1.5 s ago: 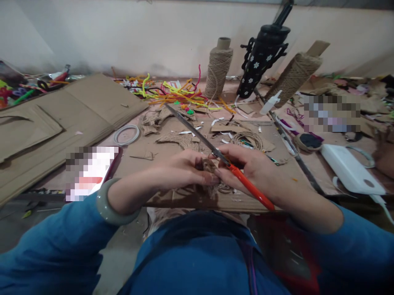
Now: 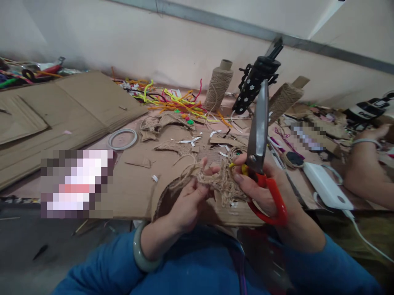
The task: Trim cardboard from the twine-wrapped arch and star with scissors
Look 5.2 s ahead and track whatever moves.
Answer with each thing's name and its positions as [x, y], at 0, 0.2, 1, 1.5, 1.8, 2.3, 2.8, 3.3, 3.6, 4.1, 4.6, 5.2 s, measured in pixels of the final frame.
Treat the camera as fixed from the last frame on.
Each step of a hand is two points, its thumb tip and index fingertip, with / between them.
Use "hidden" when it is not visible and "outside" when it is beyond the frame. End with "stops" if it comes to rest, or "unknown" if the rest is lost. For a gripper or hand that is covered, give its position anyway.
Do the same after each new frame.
red-handled scissors: [257, 170] [259, 175] [273, 167] [263, 169] [261, 170] [259, 167] [267, 165] [265, 168] [251, 158] [251, 159] [255, 175] [255, 185]
twine-wrapped cardboard arch with star: [200, 180] [201, 180] [218, 182] [217, 194] [212, 199] [217, 199] [221, 197] [223, 196] [222, 192] [222, 190] [223, 191] [224, 195]
left hand: [212, 179]/[214, 168] [217, 189]/[217, 187] [210, 184]/[225, 171] [239, 194]/[229, 175] [239, 190]/[227, 192] [235, 188]/[227, 193] [237, 187]/[227, 190] [241, 188]/[229, 186] [238, 175]/[223, 189] [239, 174]/[226, 177] [238, 175]/[225, 175] [233, 178]/[227, 178]
right hand: [233, 176]/[233, 167] [237, 175]/[237, 167] [247, 169]/[242, 160] [244, 171]/[238, 160] [243, 170]/[236, 163] [242, 169]/[240, 160] [246, 173]/[247, 163] [245, 171]/[245, 162] [240, 166]/[235, 154] [238, 169]/[234, 155] [238, 176]/[240, 165] [240, 182]/[241, 172]

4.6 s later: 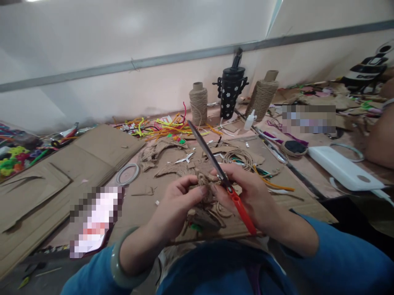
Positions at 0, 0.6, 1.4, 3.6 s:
red-handled scissors: [227, 183] [227, 193] [256, 206] [266, 210]
twine-wrapped cardboard arch with star: [203, 205] [204, 209] [199, 219] [201, 226]
left hand: [212, 186]/[208, 188] [209, 191]/[210, 190] [198, 201]/[197, 202] [195, 218]/[195, 223]
right hand: [215, 187]/[209, 178] [218, 192]/[210, 185] [245, 218]/[233, 196] [265, 211]/[252, 209]

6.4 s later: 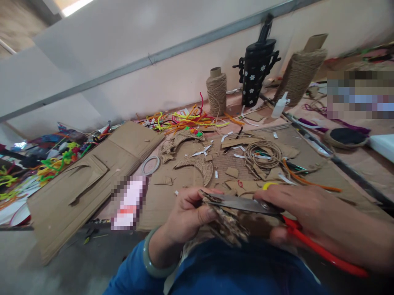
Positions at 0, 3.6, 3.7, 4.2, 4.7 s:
red-handled scissors: [274, 210] hidden [343, 176] [273, 177] [269, 175]
twine-wrapped cardboard arch with star: [225, 219] [243, 213] [233, 204] [217, 190] [220, 199]
left hand: [214, 212]/[219, 198] [246, 210]/[251, 219] [243, 201]/[244, 207] [220, 174]/[212, 181] [227, 188]/[223, 190]

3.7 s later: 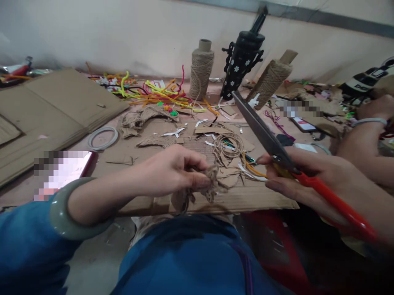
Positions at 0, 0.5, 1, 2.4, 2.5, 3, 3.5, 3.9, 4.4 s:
red-handled scissors: [289, 166] [240, 164] [238, 161] [223, 159] [226, 167] [215, 170] [210, 175] [239, 183] [252, 202]
twine-wrapped cardboard arch with star: [200, 187] [186, 172] [188, 181] [177, 172] [178, 171] [169, 165] [166, 166] [156, 175] [156, 185]
left hand: [210, 184]/[210, 190] [194, 155]/[183, 162] [198, 170]/[193, 172] [224, 218]/[222, 201] [212, 199]/[213, 184] [182, 170]/[191, 171] [180, 170]/[185, 167] [166, 179]/[168, 176] [167, 195]/[168, 184]
right hand: [262, 179]/[258, 171] [219, 174]/[217, 163] [215, 172]/[218, 167] [208, 167]/[208, 156] [206, 171]/[207, 160] [193, 173]/[199, 164] [188, 181]/[196, 169] [227, 191]/[222, 174] [251, 215]/[240, 194]

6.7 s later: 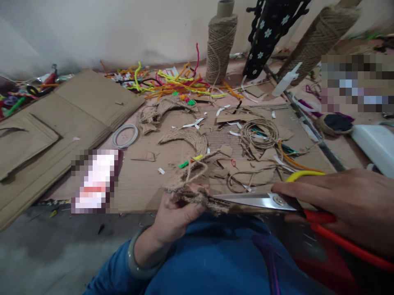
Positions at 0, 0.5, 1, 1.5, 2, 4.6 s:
red-handled scissors: hidden [278, 200] [269, 202] [252, 200] [246, 200] [252, 203]
twine-wrapped cardboard arch with star: [194, 190] [193, 192] [195, 190] [194, 187] [193, 183] [201, 186]
left hand: [203, 201]/[203, 196] [200, 207]/[202, 195] [203, 208]/[204, 190] [201, 203]/[204, 187] [201, 196]/[201, 186] [214, 201]/[216, 178]

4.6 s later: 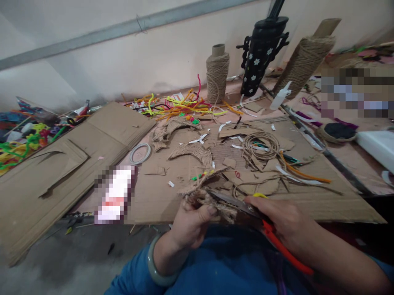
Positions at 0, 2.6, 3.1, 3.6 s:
left hand: [217, 208]/[219, 188] [225, 219]/[233, 214] [226, 222]/[235, 215] [224, 213]/[227, 202]

